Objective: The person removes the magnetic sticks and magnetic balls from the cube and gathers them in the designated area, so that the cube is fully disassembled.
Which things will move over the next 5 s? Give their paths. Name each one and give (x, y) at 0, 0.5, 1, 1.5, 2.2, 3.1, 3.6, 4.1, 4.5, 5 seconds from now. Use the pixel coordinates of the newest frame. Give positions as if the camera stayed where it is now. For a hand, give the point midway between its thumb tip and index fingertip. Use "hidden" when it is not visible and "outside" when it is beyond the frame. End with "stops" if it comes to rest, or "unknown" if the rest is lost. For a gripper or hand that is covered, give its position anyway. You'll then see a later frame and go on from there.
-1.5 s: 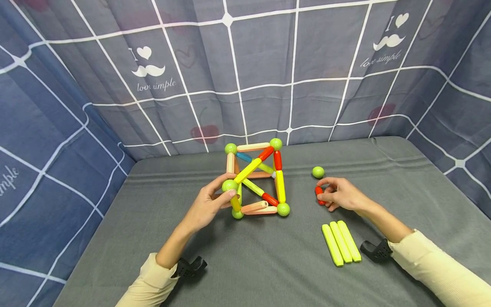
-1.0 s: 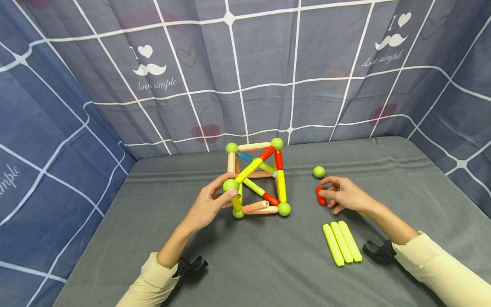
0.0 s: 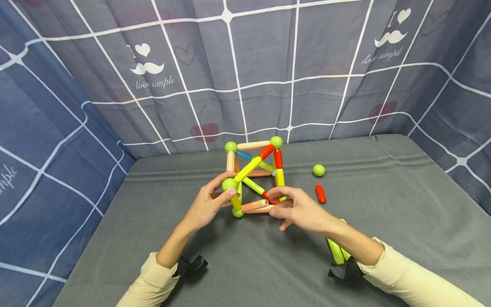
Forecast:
long pink magnetic stick: (255, 206) (254, 206) (257, 206) (262, 206) (285, 203) (301, 217) (317, 222) (349, 228) (358, 235) (359, 240)
right hand: (266, 207) (257, 210) (262, 207) (267, 200) (286, 190) (297, 205) (311, 211) (343, 215) (350, 223) (349, 224)

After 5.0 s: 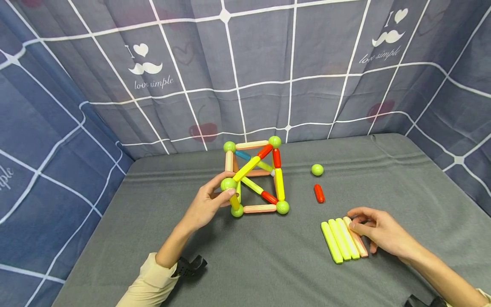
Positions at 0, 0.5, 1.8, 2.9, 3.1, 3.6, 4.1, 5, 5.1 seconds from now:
short red magnetic stick: (265, 151) (265, 151) (265, 151) (269, 159) (272, 162) (283, 167) (296, 173) (327, 189) (328, 190)
right hand: (347, 223) (351, 215) (259, 149) (262, 158) (265, 160) (279, 168) (294, 173) (324, 187) (324, 188)

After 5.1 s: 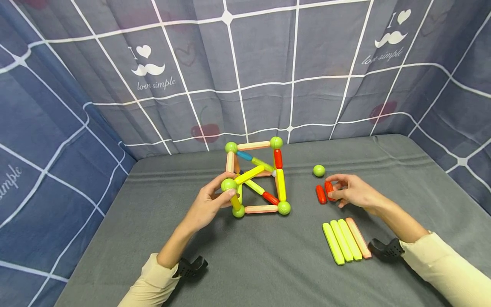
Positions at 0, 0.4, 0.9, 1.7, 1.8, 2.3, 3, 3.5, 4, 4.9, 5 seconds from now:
long yellow magnetic stick: (249, 174) (249, 174) (249, 174) (249, 174) (249, 174) (249, 174) (249, 180) (252, 183) (259, 184) (281, 194) (285, 194)
right hand: (326, 189) (326, 190) (326, 191) (324, 180) (316, 181) (264, 178) (242, 186) (243, 189) (250, 186) (273, 194) (276, 195)

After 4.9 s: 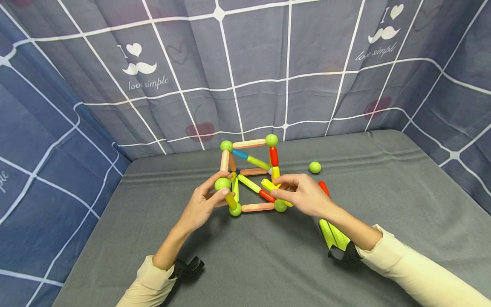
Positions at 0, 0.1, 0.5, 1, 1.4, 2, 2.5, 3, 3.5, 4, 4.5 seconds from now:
long yellow magnetic stick: (277, 193) (280, 193) (295, 198) (311, 206) (322, 207) (349, 213) (360, 223) (362, 231) stops
right hand: (269, 193) (272, 194) (289, 198) (303, 200) (313, 197) (340, 203) (352, 212) (352, 218) (351, 214) (315, 192) (279, 158)

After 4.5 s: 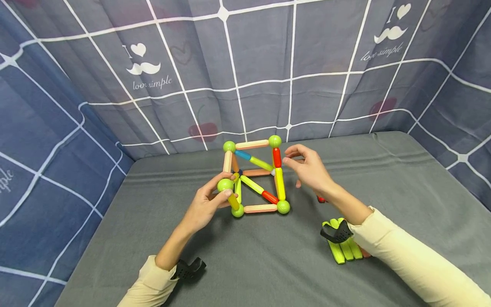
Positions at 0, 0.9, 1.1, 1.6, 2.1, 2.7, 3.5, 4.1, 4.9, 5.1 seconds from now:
short red magnetic stick: (277, 158) (278, 158) (278, 158) (279, 159) (280, 156) (286, 159) (313, 171) (334, 187) (333, 191) (333, 191)
right hand: (282, 159) (276, 156) (277, 156) (275, 156) (277, 154) (282, 155) (310, 168) (331, 184) stops

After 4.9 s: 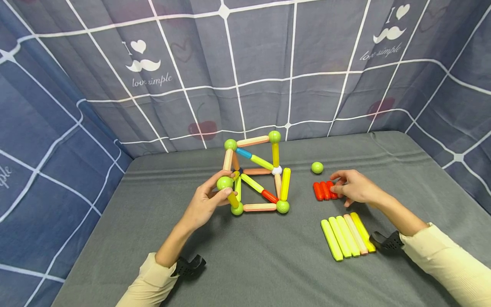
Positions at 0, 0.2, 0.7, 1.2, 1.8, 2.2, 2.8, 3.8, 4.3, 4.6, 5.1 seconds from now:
long yellow magnetic stick: (285, 184) (285, 184) (285, 184) (278, 184) (280, 184) (281, 181) (286, 183) (320, 197) (356, 211) (368, 216) (371, 228)
right hand: (331, 186) (330, 185) (306, 182) (277, 187) (277, 189) (278, 187) (282, 188) (316, 190) (350, 204) (361, 209) (362, 220)

